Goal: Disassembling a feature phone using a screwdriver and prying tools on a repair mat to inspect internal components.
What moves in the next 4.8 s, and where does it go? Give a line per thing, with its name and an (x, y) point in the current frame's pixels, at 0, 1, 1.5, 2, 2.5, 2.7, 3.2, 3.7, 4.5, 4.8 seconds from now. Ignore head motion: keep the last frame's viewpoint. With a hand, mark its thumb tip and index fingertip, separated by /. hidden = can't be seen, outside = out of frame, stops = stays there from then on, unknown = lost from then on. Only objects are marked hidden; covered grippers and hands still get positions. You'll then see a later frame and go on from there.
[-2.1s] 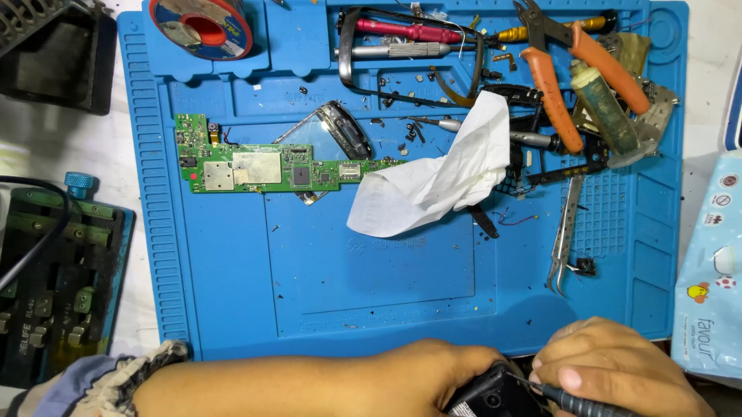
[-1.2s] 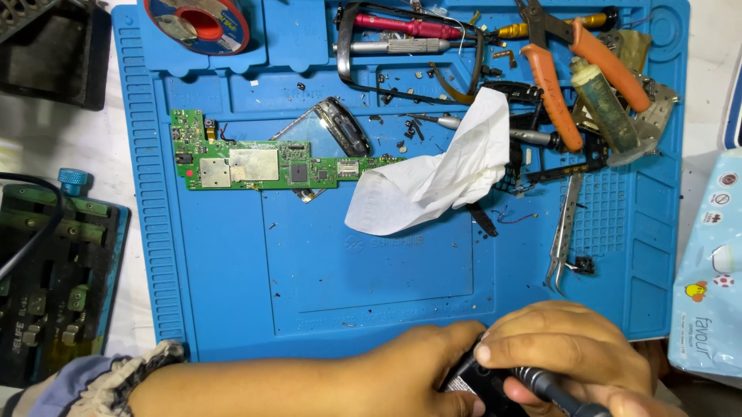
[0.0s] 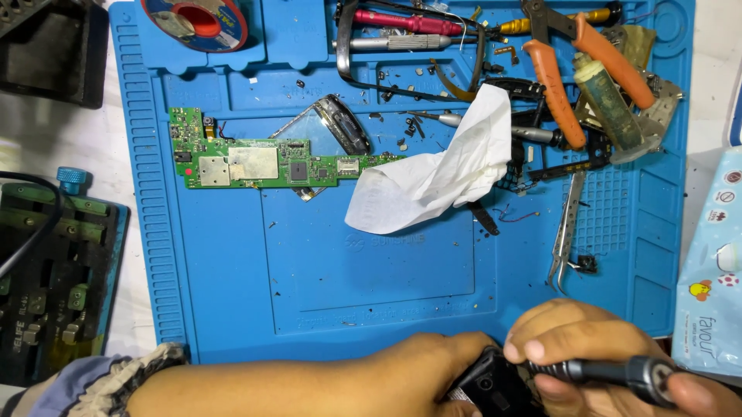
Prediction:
black precision screwdriver: (589, 371) (627, 392) (592, 396) (558, 378) (550, 380) (551, 361) (555, 369) (566, 381) (620, 383) (602, 370)
black phone back housing: (493, 388) (494, 390) (482, 385) (484, 379) (480, 375) (485, 378) (483, 377) (486, 380) (491, 384) (492, 383)
left hand: (478, 410)/(493, 373) (490, 411)/(503, 376) (483, 408)/(495, 368) (480, 401)/(488, 361) (475, 405)/(484, 361) (478, 400)/(492, 350) (479, 404)/(482, 362) (476, 410)/(489, 364) stops
right hand: (560, 367)/(538, 343) (561, 398)/(554, 356) (518, 393)/(526, 357) (535, 366)/(505, 351) (507, 408)/(544, 336) (558, 378)/(596, 366) (521, 365)/(621, 391) (509, 394)/(572, 350) (545, 368)/(559, 354) (528, 351)/(533, 340)

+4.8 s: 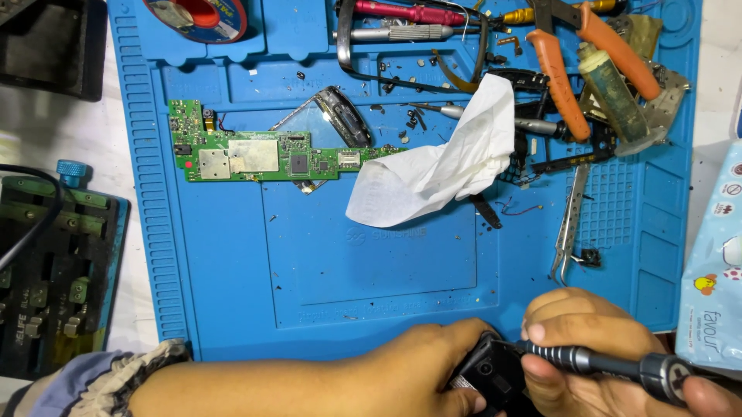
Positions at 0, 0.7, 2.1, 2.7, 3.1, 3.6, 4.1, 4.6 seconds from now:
black precision screwdriver: (603, 364) (574, 365) hidden hidden hidden (487, 372) (487, 372) hidden
black phone back housing: (493, 378) (488, 374) (609, 415) (380, 301) (380, 324) (401, 372) (419, 351) (410, 318)
black phone front housing: hidden hidden hidden (409, 312) (398, 322) (421, 376) (439, 354) (432, 319)
left hand: (477, 401)/(494, 360) (477, 400)/(490, 360) outside/(668, 396) (412, 303)/(394, 196) (427, 334)/(401, 249) (449, 387)/(433, 285) outside/(452, 260) (455, 387)/(429, 248)
right hand: (529, 344)/(533, 334) (518, 362)/(546, 337) (596, 306)/(611, 288) outside/(471, 381) outside/(426, 371) outside outside/(464, 403) outside/(466, 377)

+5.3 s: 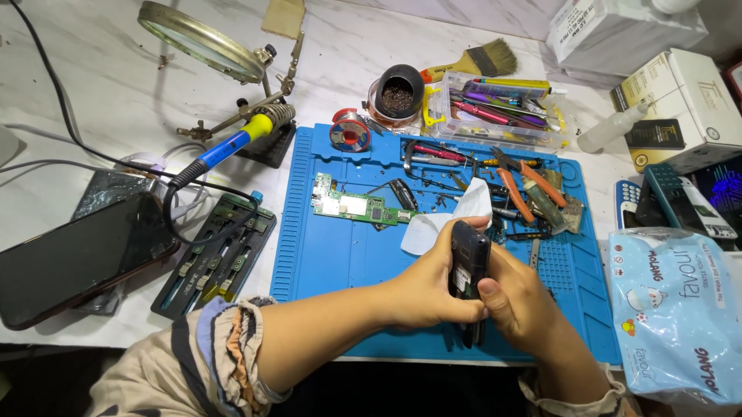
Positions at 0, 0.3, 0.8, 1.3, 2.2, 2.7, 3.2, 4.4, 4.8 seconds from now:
black phone back housing: (467, 278) (464, 279) (456, 277) (444, 248) (354, 282) (364, 262) (469, 276) (451, 303) (451, 303)
black phone front housing: (481, 276) (479, 277) (492, 274) (511, 247) (386, 252) (399, 245) (497, 270) (501, 299) (497, 304)
green phone circuit board with screen and white label: hidden hidden (477, 272) (488, 246) (386, 239) (408, 239) (512, 276) (575, 260) (544, 246)
left hand: (485, 308)/(487, 225) (482, 307)/(484, 231) (479, 290)/(473, 237) (449, 247)/(461, 225) (372, 245)/(358, 210) (405, 263)/(376, 202) (511, 292)/(507, 228) (492, 242)/(508, 205) (493, 230)/(498, 214)
right hand: (484, 280)/(457, 247) (484, 277)/(456, 256) (503, 254)/(481, 280) (520, 232)/(497, 239) (390, 272)/(397, 207) (417, 283)/(418, 213) (487, 311)/(506, 260) (601, 256)/(548, 239) (528, 273)/(552, 227)

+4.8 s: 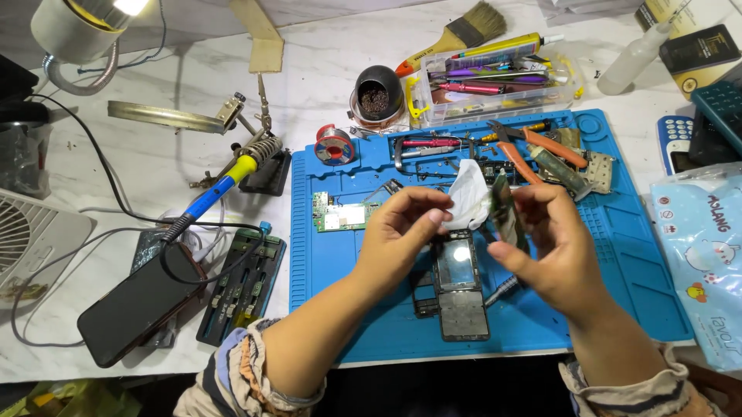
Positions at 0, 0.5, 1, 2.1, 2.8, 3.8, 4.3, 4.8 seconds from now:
green phone circuit board with screen and white label: (506, 220) (491, 231) (486, 226) (482, 232) (476, 234) (424, 223) (433, 232) (440, 234)
curved metal tweezers: hidden hidden hidden hidden hidden hidden (550, 257) (560, 211)
left hand: (439, 215)/(446, 197) (459, 235)/(457, 217) (447, 221)/(451, 208) (453, 225)/(449, 207) (461, 235)/(449, 214) (412, 197)/(423, 205) (435, 213)/(439, 209) (446, 228)/(449, 214)
right hand: (489, 252)/(515, 197) (468, 249)/(503, 204) (505, 223)/(504, 206) (484, 238)/(478, 252) (487, 237)/(506, 218) (487, 255)/(477, 213) (578, 252)/(540, 239) (586, 214)/(580, 207)

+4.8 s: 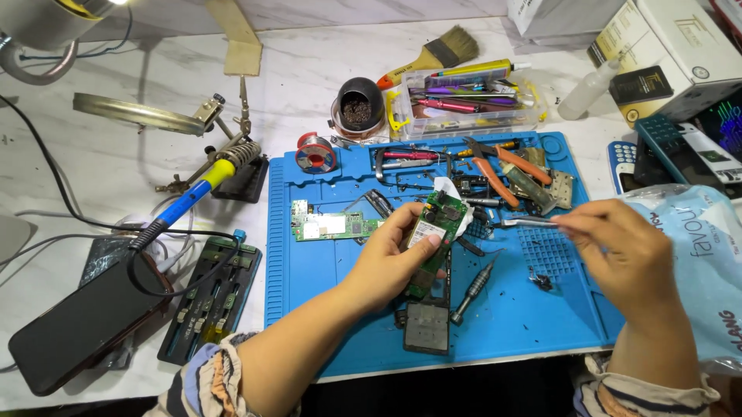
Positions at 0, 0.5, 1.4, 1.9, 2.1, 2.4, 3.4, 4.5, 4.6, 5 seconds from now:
green phone circuit board with screen and white label: (430, 244) (443, 252) (449, 248) (454, 251) (454, 252) (453, 255) (450, 246) (451, 247) (453, 249) (455, 252)
curved metal tweezers: (545, 224) (534, 222) (522, 223) (512, 232) (509, 232) (511, 235) (518, 238) (533, 218) (533, 215) (529, 211)
left hand: (437, 238)/(438, 224) (446, 257)/(453, 226) (438, 248)/(455, 214) (447, 253)/(456, 218) (445, 254)/(458, 220) (444, 249)/(461, 220) (445, 249)/(455, 210) (446, 247)/(458, 204) (445, 249)/(458, 206) (446, 254)/(464, 213)
right hand: (563, 228)/(558, 221) (540, 224)/(571, 214) (495, 219)/(513, 215) (481, 227)/(503, 227) (479, 230)/(498, 228) (480, 234)/(501, 229) (489, 234)/(515, 234) (506, 217)/(529, 212) stops

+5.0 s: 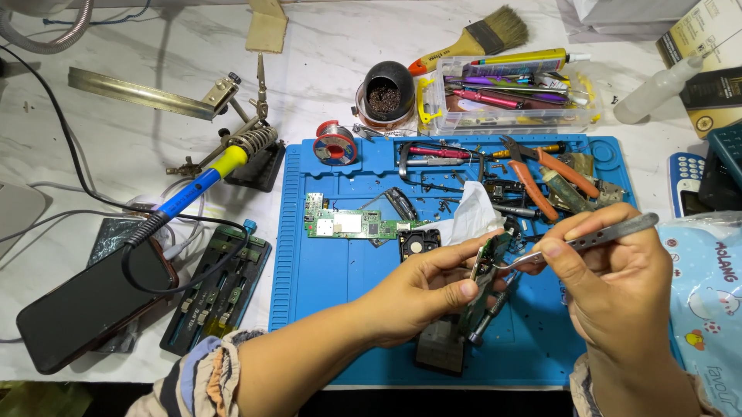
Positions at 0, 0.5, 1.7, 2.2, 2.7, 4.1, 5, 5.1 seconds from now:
green phone circuit board with screen and white label: (483, 280) (476, 278) (475, 275) (470, 284) (473, 284) (468, 279) stops
curved metal tweezers: (580, 243) (568, 273) (564, 298) (562, 332) (545, 333) (580, 300) (568, 316) (570, 317)
left hand: (475, 286)/(497, 234) (460, 275)/(491, 238) (461, 273)/(492, 234) (452, 268)/(496, 256) (451, 271)/(493, 253) (456, 269)/(489, 244) (455, 255)/(490, 249) (457, 255)/(490, 247)
right hand: (550, 241)/(577, 239) (532, 261)/(570, 268) (525, 286)/(555, 285) (533, 321)/(566, 328) (519, 329)/(532, 283) (540, 289)/(570, 289) (530, 293)/(555, 294) (528, 294)/(549, 291)

